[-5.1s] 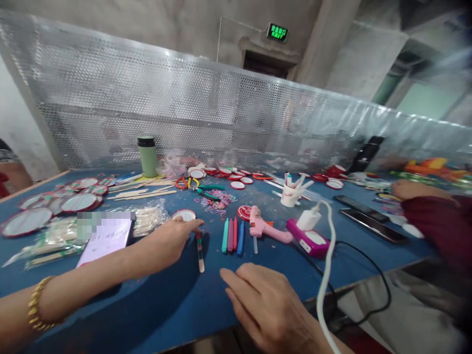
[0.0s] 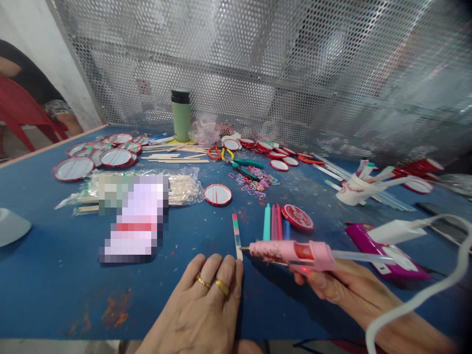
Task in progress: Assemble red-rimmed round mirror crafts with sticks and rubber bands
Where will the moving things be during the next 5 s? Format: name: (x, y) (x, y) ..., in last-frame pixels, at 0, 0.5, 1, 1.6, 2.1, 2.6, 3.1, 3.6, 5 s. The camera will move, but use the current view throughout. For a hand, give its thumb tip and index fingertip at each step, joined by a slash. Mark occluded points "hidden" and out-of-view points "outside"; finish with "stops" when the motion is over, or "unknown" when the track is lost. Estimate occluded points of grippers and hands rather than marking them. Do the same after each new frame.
pink hot glue gun: hidden hidden (295, 262) (301, 265) (322, 284) (349, 308) (340, 252) (313, 215) (323, 222)
red-rimmed round mirror with rubber bands: (218, 195) (218, 195) (218, 195) (218, 195) (218, 195) (218, 195) (218, 195) (218, 195) (238, 213)
red round lid with white print: (297, 217) (297, 217) (297, 217) (297, 217) (297, 217) (306, 222) (303, 211) stops
left hand: (254, 342)/(243, 266) (256, 340)/(244, 267) (255, 343)/(243, 268) (255, 338)/(242, 269) (219, 326)/(223, 280) (312, 240)/(302, 210) (333, 199)/(319, 181) (243, 187)/(235, 178) (241, 235)/(231, 206)

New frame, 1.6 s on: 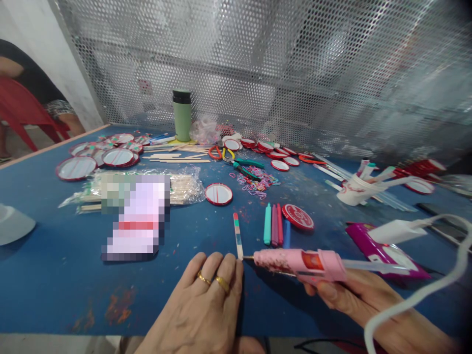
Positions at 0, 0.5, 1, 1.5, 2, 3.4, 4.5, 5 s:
pink hot glue gun: (301, 265) (322, 283) (349, 307) (340, 251) (314, 215) (323, 222) stops
red-rimmed round mirror with rubber bands: (218, 194) (218, 194) (218, 194) (218, 194) (218, 194) (239, 212) (244, 273) (251, 276)
red round lid with white print: (298, 216) (298, 216) (306, 222) (304, 211) stops
left hand: (255, 336)/(243, 268) (220, 323)/(224, 278) (312, 239)/(302, 209) (334, 199)/(320, 181) (244, 187)/(236, 177) (242, 234)/(232, 205) (247, 269)/(236, 261) (217, 289)/(225, 291)

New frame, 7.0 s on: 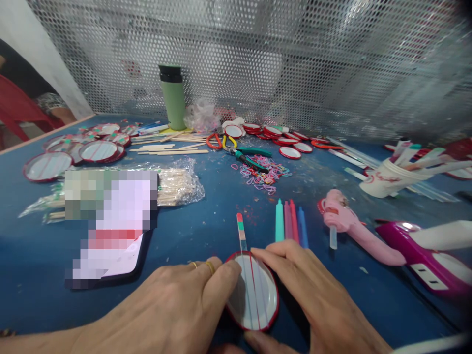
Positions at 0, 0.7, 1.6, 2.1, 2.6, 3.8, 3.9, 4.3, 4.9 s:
left hand: (230, 335)/(235, 289) (225, 332)/(238, 271) (234, 302)/(233, 275) (234, 302)/(234, 272) (228, 307)/(236, 264) (232, 314)/(233, 275) (232, 313)/(234, 273) (239, 307)/(239, 265) (235, 315)/(240, 261)
right hand: (249, 315)/(252, 256) (251, 304)/(252, 255) (259, 306)/(253, 253) (257, 305)/(252, 250) (248, 309)/(252, 254) (255, 309)/(253, 257) (255, 306)/(253, 256) (257, 308)/(253, 256) (259, 306)/(252, 254)

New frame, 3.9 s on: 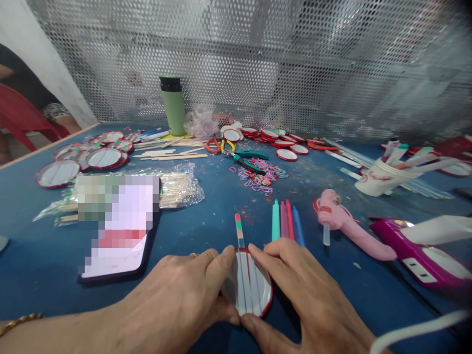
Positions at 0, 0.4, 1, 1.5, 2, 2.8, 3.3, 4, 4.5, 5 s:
left hand: (232, 308)/(233, 270) (237, 301)/(237, 262) (233, 308)/(239, 259) (234, 304)/(241, 258) (233, 308)/(236, 264) (231, 301)/(237, 259) (232, 302)/(238, 261) (234, 302)/(238, 257) (232, 301)/(236, 261) (226, 302)/(231, 268)

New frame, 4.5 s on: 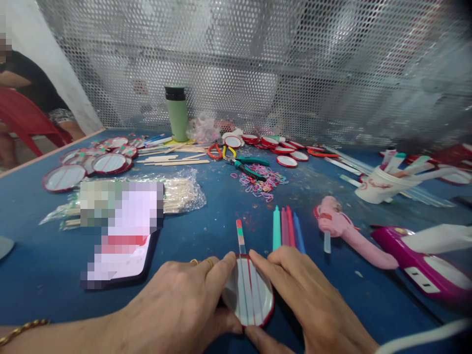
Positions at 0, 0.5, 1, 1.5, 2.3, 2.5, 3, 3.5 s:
craft stick with colored stripes: (241, 242) (238, 241) (239, 242) (239, 242) (264, 210) (277, 202) (271, 207) (267, 233)
red-rimmed round mirror with rubber bands: (248, 291) (247, 290) (247, 291) (246, 289) (261, 263) (268, 272) (269, 316) (271, 299)
left hand: (234, 308)/(237, 268) (227, 309)/(232, 275) (225, 313)/(226, 286) (229, 313)/(230, 284) (259, 309)/(256, 248) outside/(291, 276) unknown
right hand: (253, 310)/(251, 258) (254, 312)/(253, 254) (250, 313)/(251, 257) (248, 317)/(250, 263) (276, 293)/(279, 242) (286, 315)/(286, 250) unknown

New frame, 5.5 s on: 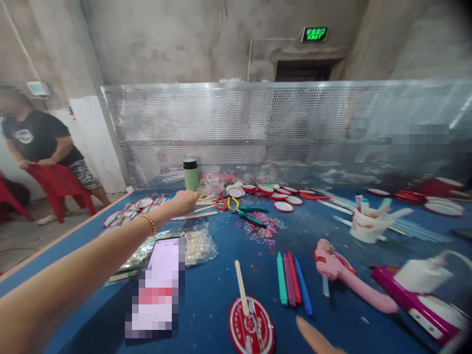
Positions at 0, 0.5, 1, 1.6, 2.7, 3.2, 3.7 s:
green-handled cutting pliers: (251, 214) hidden hidden (256, 247) (264, 266) (257, 261) (253, 257)
plain thin wooden stick: hidden (215, 190) (220, 192) (240, 228) (227, 230) (227, 236) (226, 237)
left hand: (195, 204)/(197, 205) (204, 201)/(205, 201) (212, 204)/(213, 204) (258, 253)/(239, 265) (219, 243)/(229, 244) (215, 251)/(233, 250) (221, 252)/(234, 255)

